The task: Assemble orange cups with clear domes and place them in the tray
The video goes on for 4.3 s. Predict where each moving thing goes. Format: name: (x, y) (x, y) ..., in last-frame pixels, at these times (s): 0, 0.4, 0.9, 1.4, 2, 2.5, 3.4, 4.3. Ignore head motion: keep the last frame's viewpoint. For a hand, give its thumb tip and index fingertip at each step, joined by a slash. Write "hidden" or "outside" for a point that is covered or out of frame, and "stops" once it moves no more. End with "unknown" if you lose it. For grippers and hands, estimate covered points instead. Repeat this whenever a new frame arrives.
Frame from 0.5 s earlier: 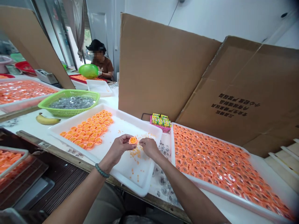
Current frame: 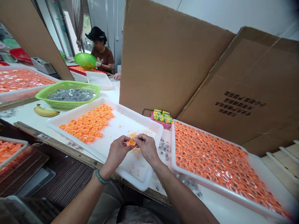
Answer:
clear plastic dome: hidden hidden hidden hidden hidden (156, 154) (139, 144) (131, 139)
left hand: (134, 146)/(132, 142) (134, 145)/(132, 140) (137, 148)/(137, 140) (138, 146)/(136, 143) (135, 142)/(135, 142) (135, 142)/(136, 142) (132, 138)/(134, 139) (131, 138)/(133, 135)
right hand: (133, 137)/(133, 140) (138, 139)/(135, 139) (136, 141)/(134, 141) (163, 146)/(158, 144) (159, 168)/(156, 170) (159, 154)/(159, 151) (140, 144)/(141, 141) (133, 137)/(132, 137)

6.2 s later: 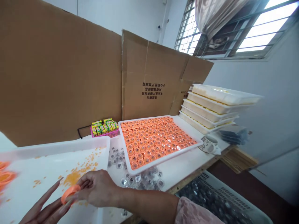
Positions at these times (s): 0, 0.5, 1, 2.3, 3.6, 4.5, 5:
orange plastic cup: (71, 194) (129, 129) (125, 126) hidden hidden hidden hidden
orange plastic cup: hidden hidden hidden (25, 215) (54, 209) (51, 212) (53, 210)
right hand: (66, 202)/(76, 188) (127, 127)/(131, 129) (123, 126)/(126, 127) (34, 214)/(13, 208) (114, 204)/(111, 205) (117, 195)/(118, 197) (88, 195)/(86, 183)

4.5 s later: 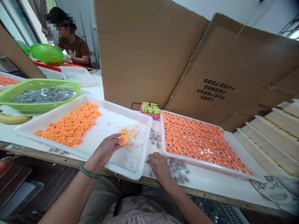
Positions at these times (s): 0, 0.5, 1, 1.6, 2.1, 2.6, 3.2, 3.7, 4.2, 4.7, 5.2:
orange plastic cup: (122, 140) (123, 140) (123, 139) (124, 138) (123, 138) (133, 142) (177, 120) (173, 121) hidden hidden hidden
clear plastic dome: hidden (145, 141) (133, 137) (125, 135) (125, 137) (134, 141) hidden hidden hidden hidden hidden
orange plastic cup: hidden hidden hidden hidden hidden hidden hidden hidden hidden (74, 140) (102, 133)
left hand: (124, 139)/(124, 135) (124, 140)/(125, 135) (124, 137)/(122, 134) (124, 135)/(127, 133) (127, 137)/(125, 130) (137, 143)/(130, 131) (132, 140)/(129, 138) (130, 140)/(128, 139) (134, 142)/(134, 146) (120, 153)/(127, 159) (120, 139)/(124, 147)
right hand: (150, 160)/(150, 161) (145, 143)/(145, 136) (136, 139)/(138, 135) (124, 134)/(124, 133) (125, 137)/(124, 132) (132, 143)/(132, 139) (176, 117)/(177, 119) (172, 118)/(173, 122) (149, 111)/(148, 110) (75, 144)/(72, 140) (103, 137)/(102, 133)

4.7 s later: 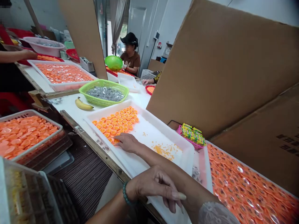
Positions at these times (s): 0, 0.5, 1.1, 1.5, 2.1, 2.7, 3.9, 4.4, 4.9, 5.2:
orange plastic cup: (116, 141) (141, 145) (172, 171) (169, 173) (174, 172) (174, 173) (172, 176) (172, 176) (173, 176) (176, 177)
clear plastic dome: hidden hidden hidden hidden hidden (181, 172) (173, 174) (173, 175) (174, 175) (177, 176)
left hand: (184, 199)/(186, 208) (174, 171)/(175, 182) (173, 168)/(175, 167) (177, 173)/(173, 170) (175, 165)/(176, 167) (178, 169)/(177, 169) (178, 171)/(174, 171) (180, 186)/(175, 176) (181, 186)/(177, 178) (187, 187)/(180, 178)
right hand: (116, 145)/(114, 140) (141, 149)/(140, 144) (182, 173)/(178, 165) (210, 199)/(202, 192) (195, 205)/(188, 197) (184, 177)/(181, 168) (177, 175)/(175, 170) (177, 176)/(177, 175) (180, 176)/(178, 176) (183, 176)/(181, 176)

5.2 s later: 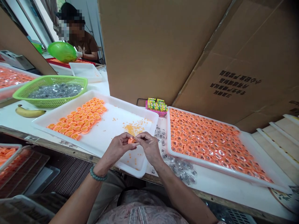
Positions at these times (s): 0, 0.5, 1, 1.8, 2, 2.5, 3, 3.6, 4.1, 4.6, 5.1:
orange plastic cup: (131, 141) (130, 140) (155, 127) (185, 120) (185, 120) hidden hidden hidden hidden hidden hidden
clear plastic dome: (132, 139) (131, 139) (156, 126) hidden hidden hidden hidden hidden hidden hidden hidden
orange plastic cup: hidden hidden hidden hidden hidden hidden (97, 117) (115, 121) (124, 131) (125, 134) (128, 137)
left hand: (138, 144)/(135, 141) (135, 142)/(133, 137) (137, 139)/(132, 134) (133, 138)/(131, 136) (134, 137)/(131, 136) (134, 137)/(135, 141) (124, 137)/(129, 144) (111, 130)/(109, 125) (123, 130)/(124, 127) (126, 131)/(127, 131) (131, 133)/(129, 133)
right hand: (137, 138)/(136, 139) (134, 137)/(134, 136) (156, 126)/(157, 125) (186, 116)/(189, 115) (186, 114)/(189, 114) (162, 107)/(162, 107) (99, 120)/(95, 116) (115, 123)/(114, 121) (126, 131)/(121, 129) (141, 132)/(139, 131) (159, 165)/(159, 165)

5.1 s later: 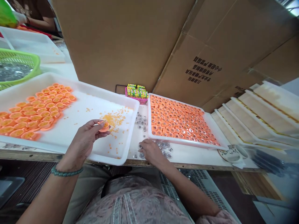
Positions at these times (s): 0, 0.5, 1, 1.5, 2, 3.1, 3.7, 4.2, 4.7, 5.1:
orange plastic cup: (104, 127) (104, 127) (105, 127) (106, 128) (105, 129) (106, 128) (104, 130) (105, 129) (107, 128) (110, 133)
clear plastic dome: hidden hidden (134, 134) (108, 124) (106, 127) (107, 126) (105, 129) (105, 128) (108, 128) (111, 132)
left hand: (107, 123)/(106, 123) (107, 122)/(106, 123) (108, 124)/(108, 124) (108, 126)/(112, 123) (111, 130)/(115, 123) (111, 128)/(115, 124) (110, 129)/(111, 128) (111, 129)/(112, 125) (113, 131)/(110, 120) (116, 135)/(111, 120)
right hand: (141, 150)/(141, 150) (136, 147)/(136, 148) (134, 137)/(133, 135) (110, 125)/(112, 123) (107, 126)/(108, 126) (112, 132)/(105, 123) (110, 136)/(104, 123) (111, 134)/(104, 125) (116, 129)/(110, 121) (108, 133)/(109, 131)

